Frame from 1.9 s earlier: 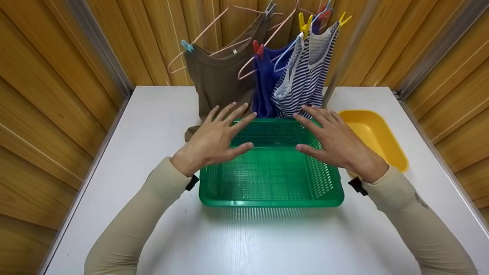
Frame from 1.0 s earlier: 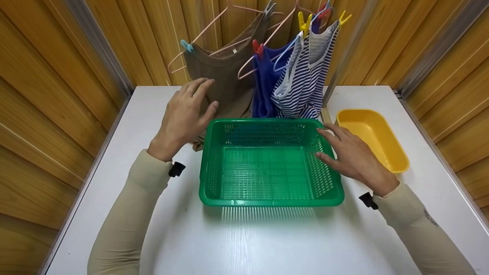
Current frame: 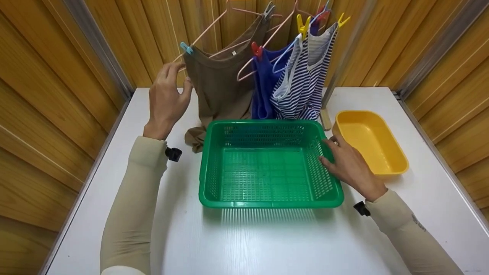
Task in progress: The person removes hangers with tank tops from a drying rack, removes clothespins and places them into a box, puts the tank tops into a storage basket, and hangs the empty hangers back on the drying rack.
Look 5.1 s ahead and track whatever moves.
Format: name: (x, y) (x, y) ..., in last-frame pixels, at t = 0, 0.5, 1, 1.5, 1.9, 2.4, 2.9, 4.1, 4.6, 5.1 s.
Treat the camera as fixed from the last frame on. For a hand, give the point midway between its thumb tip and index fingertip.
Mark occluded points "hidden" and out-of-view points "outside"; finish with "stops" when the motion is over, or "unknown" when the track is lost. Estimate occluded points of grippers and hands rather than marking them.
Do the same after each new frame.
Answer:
brown tank top: (224, 86) (224, 86) (224, 86) (225, 87) (225, 87) (224, 82) (220, 79) (208, 86) (200, 95) (196, 107)
pink wire hanger: (227, 11) (227, 11) (228, 11) (229, 13) (230, 11) (224, 1) (217, 33) (207, 42) (196, 52) (194, 65)
grey clothespin: (268, 11) (268, 11) (269, 10) (268, 11) (268, 11) outside hidden hidden (242, 0) (250, 11)
light blue clothespin: (186, 48) (186, 48) (188, 49) (192, 52) (192, 51) (191, 40) (175, 35) (141, 60) (115, 77) (105, 98)
left hand: (192, 73) (187, 64) (191, 55) (197, 60) (198, 59) (197, 50) (183, 46) (148, 67) (122, 85) (113, 103)

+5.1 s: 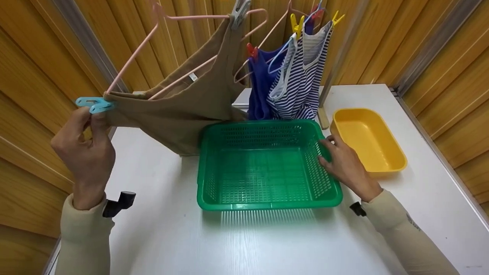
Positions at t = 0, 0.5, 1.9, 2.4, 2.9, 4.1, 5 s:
brown tank top: (188, 112) (196, 126) (234, 139) (236, 142) (236, 144) stops
pink wire hanger: (185, 69) (204, 58) (269, 104) (274, 117) (272, 122) (273, 125) (274, 126)
grey clothespin: (240, 12) (288, 50) (318, 111) (318, 124) (318, 126) (318, 130) (320, 131)
light blue clothespin: (96, 105) (121, 119) (208, 134) (215, 141) (217, 150) stops
left hand: (105, 109) (132, 121) (210, 141) (218, 147) (219, 154) (220, 158) (221, 158)
right hand: (323, 151) (323, 151) (324, 156) (325, 155) (330, 147) (328, 129) (331, 128)

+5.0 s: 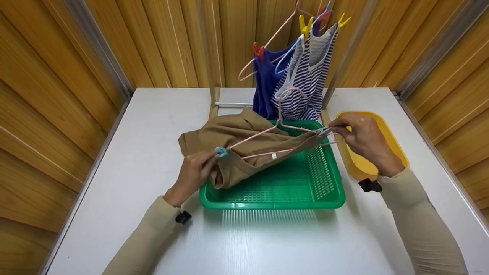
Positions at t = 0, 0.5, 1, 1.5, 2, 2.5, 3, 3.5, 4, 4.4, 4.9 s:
grey clothespin: (325, 132) (326, 133) (325, 132) (326, 131) (326, 131) (328, 130) (345, 117) (356, 119) (359, 134) (355, 142) (348, 140)
right hand: (336, 130) (337, 130) (334, 129) (338, 128) (337, 128) (339, 127) (357, 116) (363, 117) (364, 132) (361, 136) (367, 122)

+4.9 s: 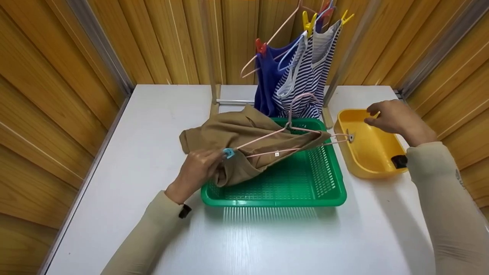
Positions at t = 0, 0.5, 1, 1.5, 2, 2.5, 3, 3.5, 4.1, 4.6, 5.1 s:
brown tank top: (242, 143) (242, 142) (243, 142) (241, 141) (230, 135) (230, 127) (228, 126) (226, 127) (216, 135) (217, 136) (240, 142)
pink wire hanger: (289, 128) (289, 127) (288, 126) (287, 126) (288, 121) (287, 126) (288, 125) (288, 125) (287, 125) (288, 125) (278, 131)
light blue clothespin: (228, 154) (228, 152) (228, 152) (228, 152) (229, 151) (228, 152) (228, 152) (228, 152) (229, 151) (232, 141) (271, 124)
right hand: (369, 120) (360, 119) (334, 134) (288, 151) (248, 154) (229, 160) (229, 156) (232, 153) (231, 150) (233, 145) (273, 129)

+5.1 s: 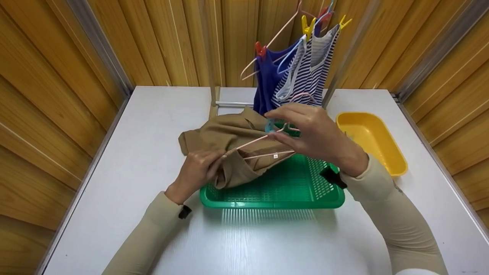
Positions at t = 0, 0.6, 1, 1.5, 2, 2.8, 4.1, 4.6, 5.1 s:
pink wire hanger: (277, 133) (287, 128) stops
light blue clothespin: (270, 126) (314, 116) (341, 109) (361, 109) (366, 121) (363, 135) (364, 143) hidden hidden
right hand: (272, 131) (319, 119) (346, 108) (361, 108) (366, 118) (363, 131) (361, 125) (343, 130) (324, 139)

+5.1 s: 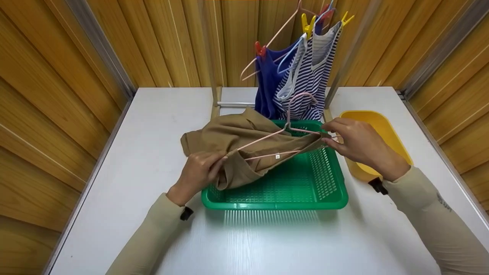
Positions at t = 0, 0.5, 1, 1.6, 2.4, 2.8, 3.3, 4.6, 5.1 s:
right hand: (327, 139) (325, 140) (332, 138) (338, 137) (354, 139) (351, 141) (343, 145) (341, 136) (342, 137)

